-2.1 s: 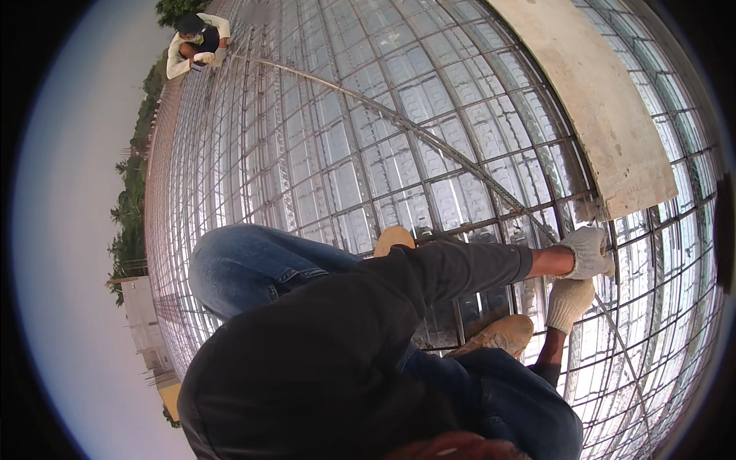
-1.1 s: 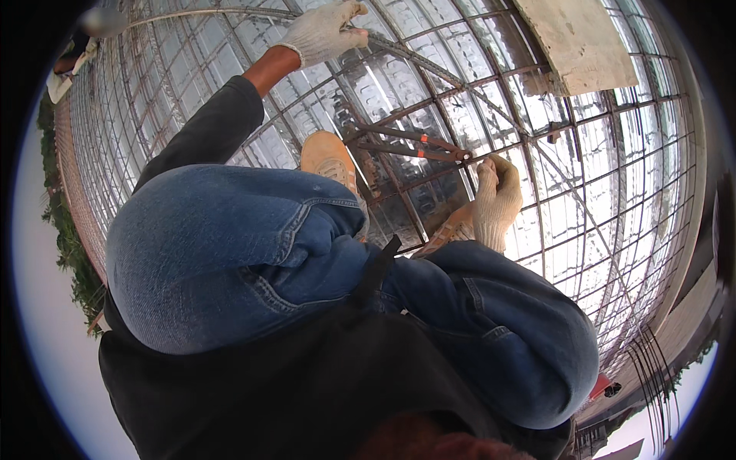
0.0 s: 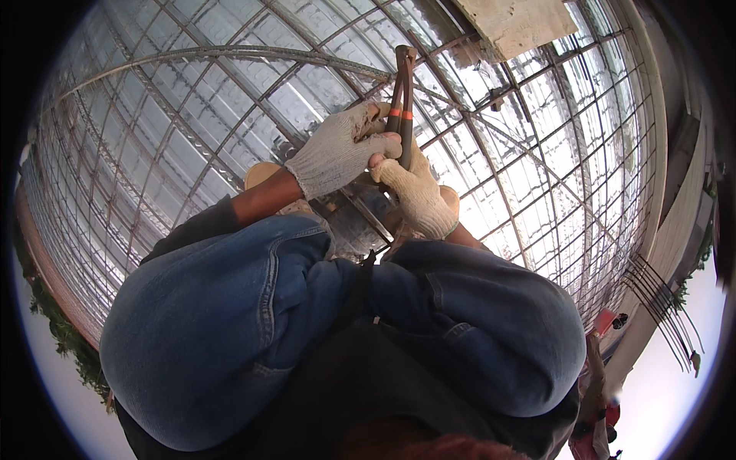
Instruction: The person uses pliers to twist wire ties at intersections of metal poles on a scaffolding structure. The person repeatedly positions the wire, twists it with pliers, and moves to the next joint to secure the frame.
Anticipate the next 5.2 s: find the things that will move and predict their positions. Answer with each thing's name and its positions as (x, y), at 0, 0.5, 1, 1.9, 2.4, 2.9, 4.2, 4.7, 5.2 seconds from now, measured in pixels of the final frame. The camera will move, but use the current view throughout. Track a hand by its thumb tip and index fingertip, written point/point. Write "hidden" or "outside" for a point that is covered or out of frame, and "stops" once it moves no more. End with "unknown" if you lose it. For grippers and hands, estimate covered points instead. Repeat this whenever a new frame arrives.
pliers with orange-banded handles: (400, 113) (518, 148) (521, 147) (525, 143) (525, 137) (525, 143) (527, 127) stops
left hand: (393, 147)/(391, 122) (366, 20)/(355, 18) (369, 29)/(348, 39) (369, 32)/(353, 36) (370, 32)/(351, 36) stops
right hand: (372, 161)/(374, 131) (518, 188)/(514, 151) (540, 177)/(525, 142) (541, 164)/(543, 143) (538, 147)/(550, 145) (539, 158)/(547, 156) (549, 135)/(565, 131) (554, 164)/(537, 116) (555, 150)/(545, 120)

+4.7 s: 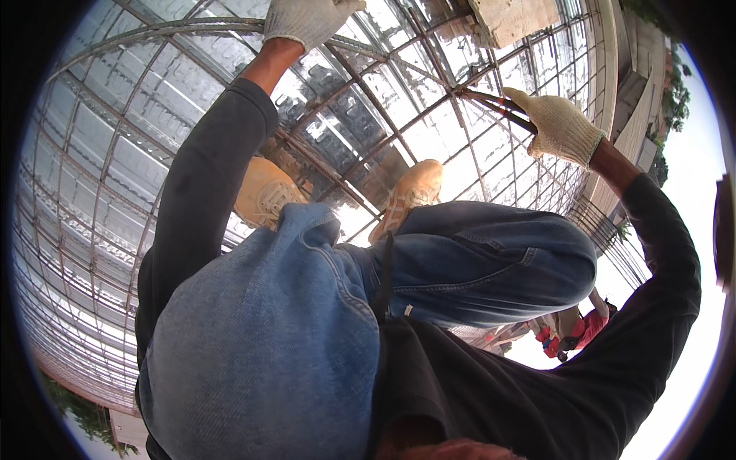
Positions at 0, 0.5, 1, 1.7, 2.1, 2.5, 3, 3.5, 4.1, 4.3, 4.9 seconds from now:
pliers with orange-banded handles: (504, 107) (504, 107) (506, 104) (502, 109) (506, 94) (508, 105) (504, 92) (506, 96) (505, 103) (503, 97) (506, 107)
right hand: (533, 142)/(519, 99) (537, 133)/(528, 104) (526, 116)/(534, 111) (535, 139)/(532, 115) (542, 102)/(539, 86) (533, 131)/(532, 138) (538, 95)/(525, 73) (530, 110)/(537, 111) (533, 126)/(530, 99) (527, 105)/(529, 94) (524, 119)/(532, 126)

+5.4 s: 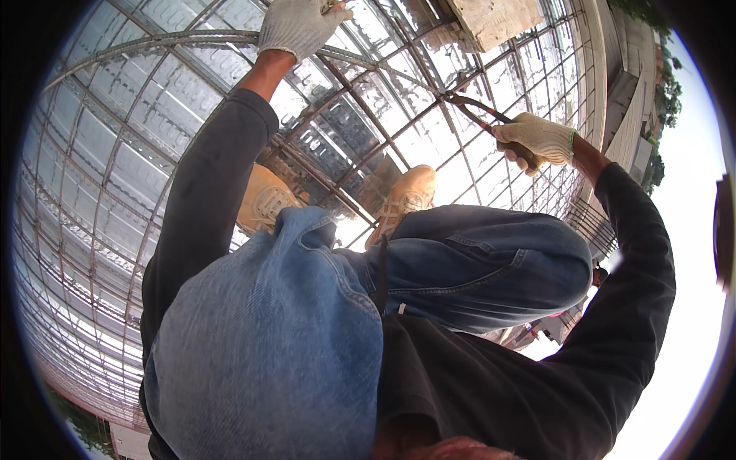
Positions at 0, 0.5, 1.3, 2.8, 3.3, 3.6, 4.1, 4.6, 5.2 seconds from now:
pliers with orange-banded handles: (490, 120) (478, 145) (502, 187) (496, 168) stops
left hand: (351, 11)/(326, 13) (348, 10)/(326, 10) (324, 17)/(307, 1) (328, 24)/(310, 15) (334, 27)/(315, 22) (328, 32)/(312, 20) (316, 33)/(300, 20) (322, 22)/(301, 16) (327, 22)/(305, 10)
right hand: (497, 134)/(507, 150) (480, 168)/(472, 174) (468, 183)/(461, 177) (519, 52)/(533, 50) (506, 25)/(484, 23) (574, 15)/(550, 8) outside outside (496, 74)/(496, 69)

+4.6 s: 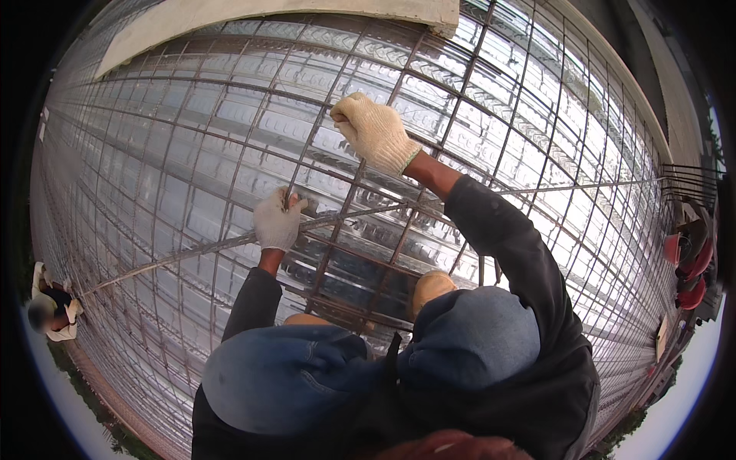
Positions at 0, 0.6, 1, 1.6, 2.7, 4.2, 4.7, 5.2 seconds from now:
thin tie wire: hidden hidden hidden hidden (388, 198) hidden hidden (413, 246)
left hand: (300, 194)/(288, 195) (305, 191)/(289, 187) (305, 193)/(289, 190) (303, 188)/(292, 189) (402, 228)/(408, 218) (423, 231)/(423, 241) (408, 231)/(408, 247) (408, 242)/(410, 251)
right hand: (340, 123)/(341, 117) (462, 135)/(463, 126) (478, 157)/(475, 151) (455, 180)/(458, 171) (391, 212)/(395, 206) (409, 184)/(409, 202) (389, 263)/(376, 235) (424, 250)/(414, 247)

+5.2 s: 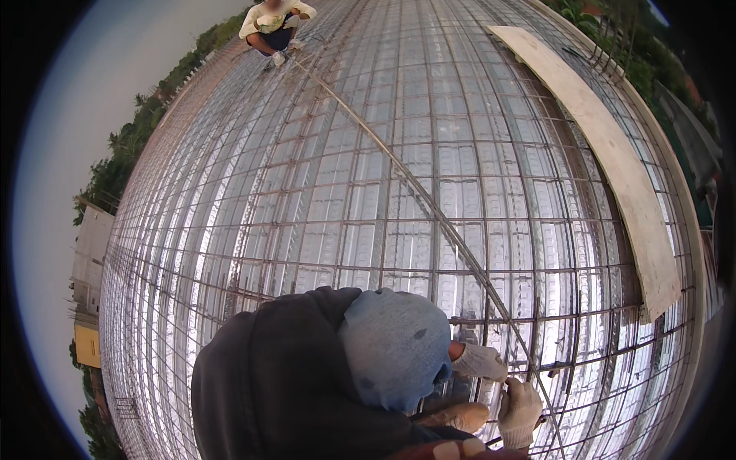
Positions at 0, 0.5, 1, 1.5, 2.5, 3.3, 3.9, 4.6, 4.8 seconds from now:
pliers with orange-banded handles: (495, 440) (495, 440) (495, 440) (495, 440) (495, 440) (514, 427) (512, 459) outside outside
thin tie wire: (506, 382) (508, 378) hidden hidden (520, 345) (536, 428) outside (529, 442) (539, 430)
left hand: (504, 377)/(495, 381) (502, 378)/(494, 374) (499, 380)/(489, 371) (491, 313)/(481, 317) (512, 355)/(499, 368) (514, 430)/(507, 419) (549, 413)/(545, 405) (553, 415)/(550, 406) (570, 408)/(575, 395)
right hand: (509, 391)/(511, 383) (515, 392)/(512, 385) (524, 382)/(546, 362) (621, 406)/(624, 403) (518, 356)/(507, 344) (518, 432)/(522, 435) (514, 449)/(505, 458) (521, 451)/(520, 447) (529, 438)/(523, 431)

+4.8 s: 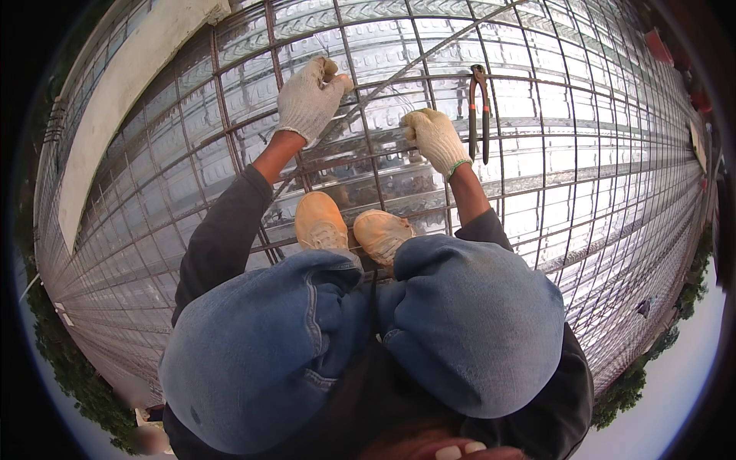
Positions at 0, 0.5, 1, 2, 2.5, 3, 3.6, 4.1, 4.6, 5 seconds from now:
thin tie wire: (400, 103) (383, 85) (391, 79) (394, 64) (385, 72) (390, 71) (383, 60) (373, 82) (382, 80) (382, 80)
left hand: (350, 81)/(335, 77) (374, 64)/(362, 64) (397, 74)/(383, 73) (397, 91)/(395, 78) (393, 84)/(390, 79) (403, 69)/(401, 61) (401, 45)/(396, 34) (367, 85)/(355, 69) (366, 84)/(358, 83) (382, 71)/(376, 58)
right hand: (412, 117)/(406, 124) (393, 92)/(386, 96) (398, 103)/(390, 106) (404, 78)/(411, 71) (406, 92)/(401, 81) (407, 102)/(399, 92) (408, 93)/(402, 76) (396, 90)/(410, 82) (422, 87)/(442, 78) (474, 125)/(499, 107)

